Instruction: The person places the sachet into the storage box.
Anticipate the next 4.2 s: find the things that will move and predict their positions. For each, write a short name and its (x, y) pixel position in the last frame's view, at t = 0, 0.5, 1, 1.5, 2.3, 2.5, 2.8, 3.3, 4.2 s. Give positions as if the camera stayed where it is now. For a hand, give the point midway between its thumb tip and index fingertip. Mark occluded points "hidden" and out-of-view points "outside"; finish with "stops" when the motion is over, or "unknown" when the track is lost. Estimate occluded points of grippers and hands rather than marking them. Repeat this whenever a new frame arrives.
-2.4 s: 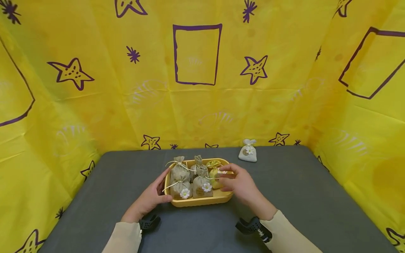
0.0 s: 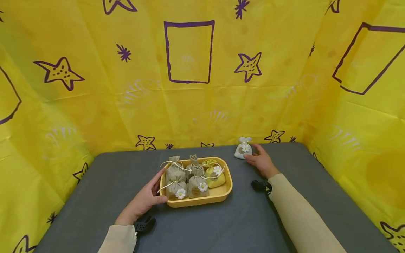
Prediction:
white sachet with flower: (244, 150) (241, 153) (244, 156) (246, 157) (230, 167) (222, 175) (217, 180) stops
right hand: (246, 150) (242, 156) (246, 152) (249, 158) (233, 169) (225, 176) (220, 182) stops

